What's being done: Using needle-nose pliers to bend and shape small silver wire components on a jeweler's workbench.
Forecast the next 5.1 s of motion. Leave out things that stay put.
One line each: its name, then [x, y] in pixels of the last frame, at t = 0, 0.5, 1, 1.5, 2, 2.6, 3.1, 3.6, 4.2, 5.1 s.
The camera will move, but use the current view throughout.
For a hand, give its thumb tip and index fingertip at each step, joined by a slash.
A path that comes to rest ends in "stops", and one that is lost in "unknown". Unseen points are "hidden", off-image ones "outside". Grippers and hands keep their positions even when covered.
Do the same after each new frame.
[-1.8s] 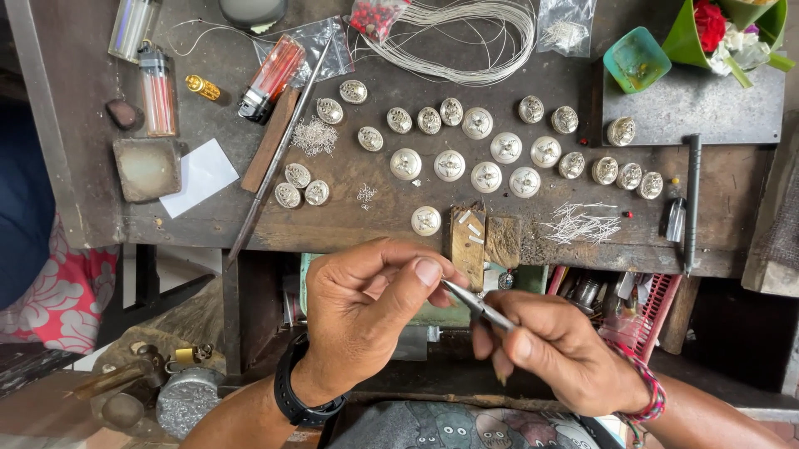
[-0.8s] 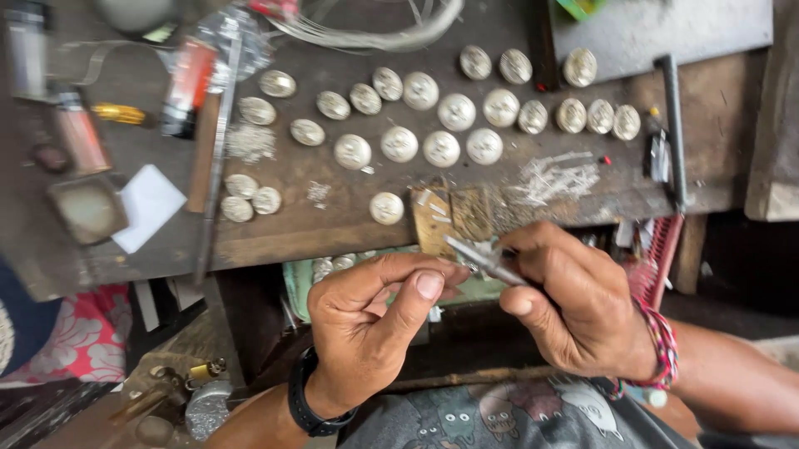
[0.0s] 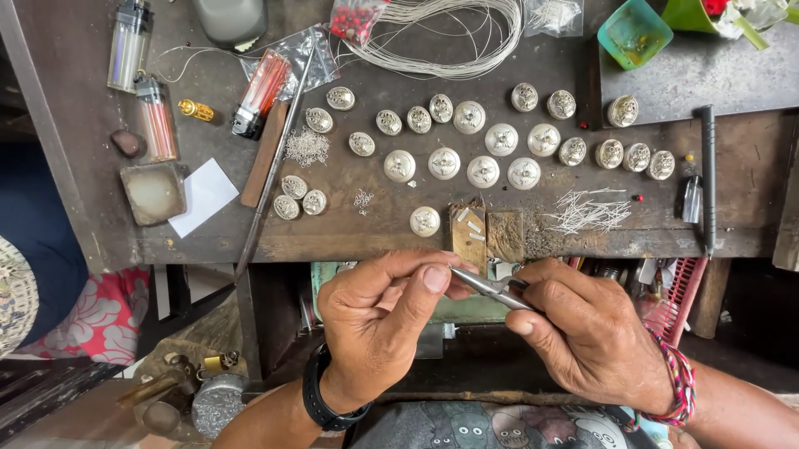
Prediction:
steel needle-nose pliers: [502, 293] [508, 304] [505, 306] [497, 303] [497, 299] [499, 301] [501, 302] [543, 279] [702, 224] [630, 257]
left hand: [439, 273]/[454, 264] [449, 285]/[451, 265] [449, 287]/[451, 268] [443, 282]/[435, 261] [433, 280]/[420, 259] [438, 284]/[423, 261] [441, 282]/[421, 260] [359, 229]/[349, 216] [393, 223]/[388, 213] [508, 276]/[497, 271]
right hand: [519, 321]/[527, 310] [525, 327]/[529, 320] [519, 329]/[527, 328] [508, 327]/[516, 315] [507, 326]/[514, 308] [512, 325]/[521, 322] [512, 323]/[527, 330] [560, 317]/[537, 310] [722, 269]/[689, 260] [662, 294]/[711, 295]

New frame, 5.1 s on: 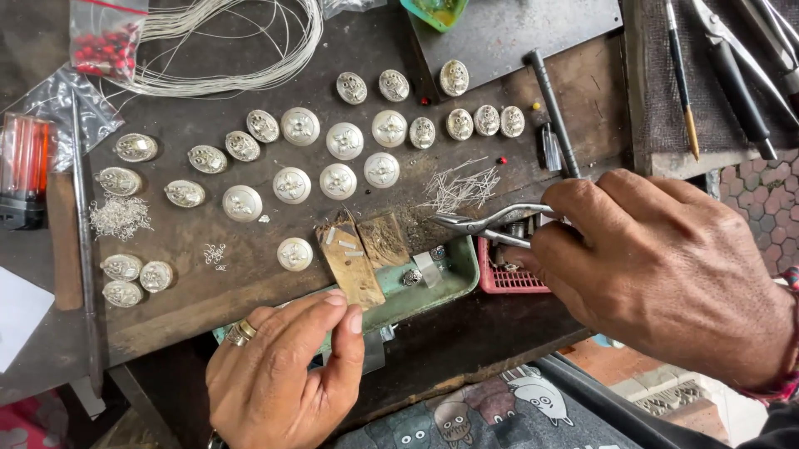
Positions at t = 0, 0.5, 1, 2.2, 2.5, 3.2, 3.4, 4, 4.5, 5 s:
steel needle-nose pliers: [489, 227] [471, 214] [457, 214] [353, 317] [353, 319] [339, 370] [342, 366] [347, 373] [344, 372] [358, 360]
small silver wire piece: hidden hidden hidden hidden hidden [266, 364] [268, 362] [272, 382] [270, 377] [286, 367]
left hand: [353, 303]/[337, 303] [345, 302]/[332, 296] [317, 323]/[306, 318] [254, 381]/[253, 338] [230, 368]/[246, 349] [226, 395]/[236, 376] [227, 394]/[235, 378] [221, 421]/[224, 402] [228, 409]/[236, 393] [240, 402]/[251, 380]
right hand: [526, 256]/[566, 244] [507, 226]/[555, 234] [494, 240]/[534, 227] [372, 357]/[395, 322] [365, 356]/[387, 319] [355, 385]/[399, 389] [362, 381]/[400, 388] [347, 411]/[387, 389] [349, 408]/[380, 402] [370, 386]/[418, 383]

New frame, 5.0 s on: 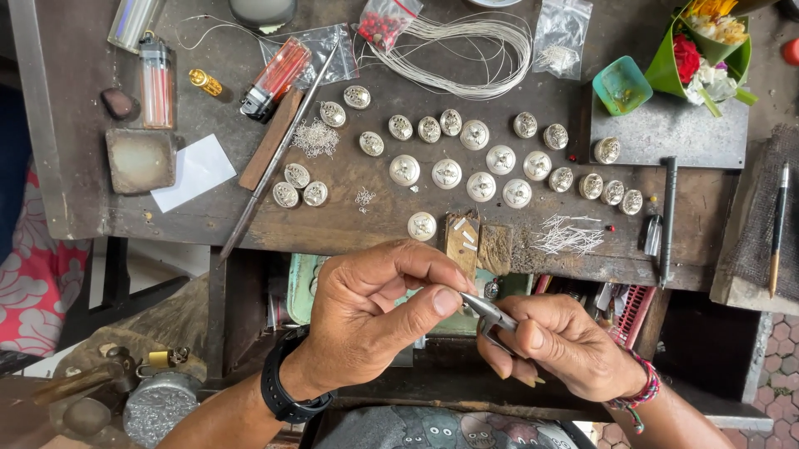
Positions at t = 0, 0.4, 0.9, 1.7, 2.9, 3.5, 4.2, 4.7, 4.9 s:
steel needle-nose pliers: [501, 319] [501, 319] [502, 321] [495, 305] [501, 302] [498, 303] [526, 303] [535, 306] [534, 307]
small silver wire piece: [463, 294] [462, 292] [462, 299] [461, 285] [463, 279] [459, 276] [473, 285] [482, 289] [480, 288]
left hand: [453, 296]/[459, 286] [453, 293]/[459, 284] [457, 301]/[458, 290] [459, 297]/[457, 283] [464, 290]/[473, 270] [458, 285]/[466, 274] [471, 289]/[484, 281] [475, 294]/[486, 284] [478, 300]/[488, 283]
right hand: [526, 335]/[533, 361] [527, 334]/[544, 356] [518, 340]/[524, 356] [497, 329]/[508, 310] [505, 323]/[515, 305] [505, 327]/[513, 314] [551, 323]/[564, 328] [562, 327]/[569, 336] [557, 325]/[570, 340]

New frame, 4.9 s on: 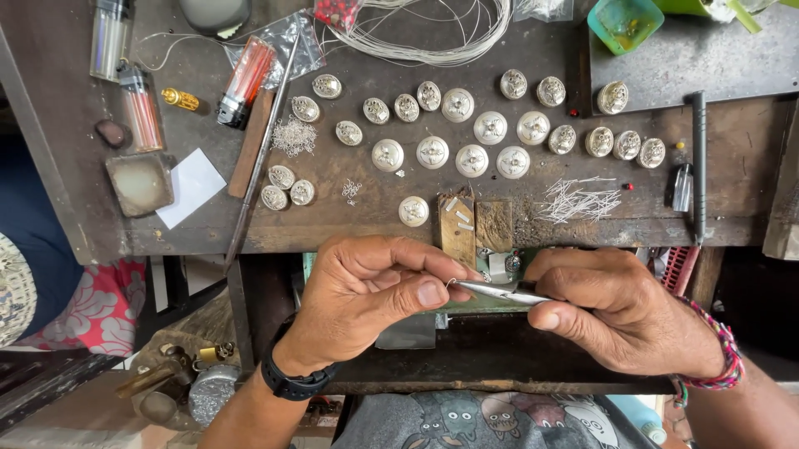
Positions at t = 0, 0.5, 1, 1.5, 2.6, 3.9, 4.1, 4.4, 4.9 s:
steel needle-nose pliers: [516, 296] [501, 297] [494, 297] [491, 296] [488, 300] [473, 304] [463, 307] [459, 303] [466, 301]
small silver wire piece: [451, 282] [443, 277] [436, 275] [435, 276] [436, 275] hidden hidden hidden hidden
left hand: [443, 296]/[456, 276] [440, 287]/[447, 272] [420, 276]/[444, 269] [423, 273]/[443, 269] [436, 283]/[443, 270] [396, 268]/[391, 250] [400, 271]/[395, 248] [397, 265]/[389, 247] [396, 264]/[391, 248]
right hand: [537, 315]/[560, 327] [518, 318]/[535, 326] [510, 318]/[530, 328] [508, 318]/[532, 327] [506, 321]/[524, 333] [495, 331]/[496, 362] [481, 329]/[459, 356] [479, 324]/[468, 358] [485, 318]/[501, 356]

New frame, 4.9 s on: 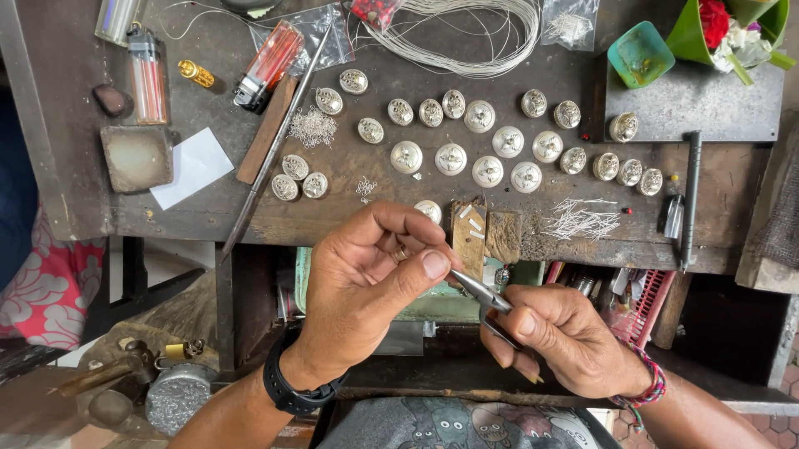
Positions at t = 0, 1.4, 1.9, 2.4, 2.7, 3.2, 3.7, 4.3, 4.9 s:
small silver wire piece: hidden [457, 283] [451, 278] [451, 275] [451, 272] [449, 270] [447, 263] [451, 262] [454, 266]
left hand: [443, 256]/[438, 239] [443, 269]/[450, 265] [435, 266]/[443, 262] [441, 266]/[453, 274] [441, 266]/[449, 274] [440, 265]/[448, 273] [439, 259]/[449, 268] [441, 255]/[459, 264] [449, 264]/[457, 267]
right hand: [516, 317]/[521, 357] [526, 328]/[546, 358] [509, 331]/[513, 362] [522, 326]/[540, 353] [517, 325]/[519, 363] [518, 329]/[513, 366] [502, 319]/[503, 308] [507, 315]/[510, 312] [514, 315]/[515, 323]

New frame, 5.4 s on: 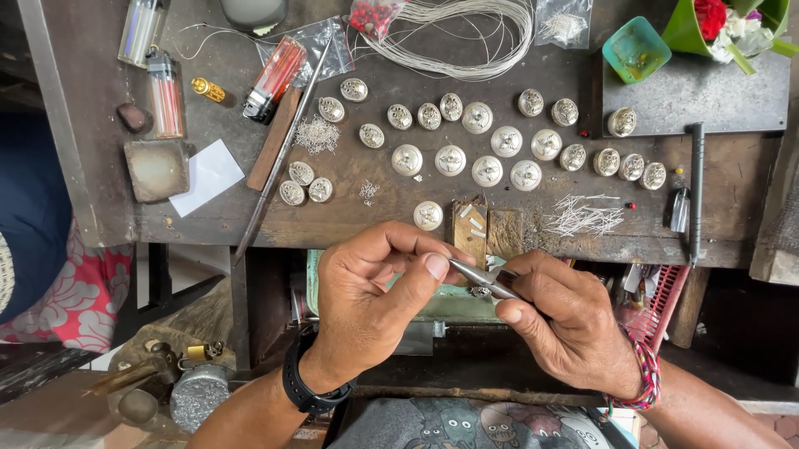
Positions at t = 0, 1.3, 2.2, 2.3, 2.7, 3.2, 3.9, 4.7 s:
steel needle-nose pliers: [496, 286] [508, 294] [497, 299] [497, 302] [502, 313] [498, 303] [536, 270] [649, 267]
small silver wire piece: [449, 259] [459, 265] [453, 275] [446, 277] hidden hidden hidden hidden
left hand: [442, 259]/[450, 261] [457, 264]/[454, 261] [442, 275]/[433, 265] [428, 275]/[420, 266] [340, 212]/[338, 205] [318, 187]/[318, 164] [371, 186]/[364, 179] [430, 261]/[433, 246]
right hand: [508, 309]/[510, 303] [526, 316]/[542, 334] [517, 331]/[526, 339] [514, 337]/[525, 342] [520, 345]/[531, 342] [508, 328]/[519, 318] [551, 299]/[560, 280] [678, 288]/[737, 296]

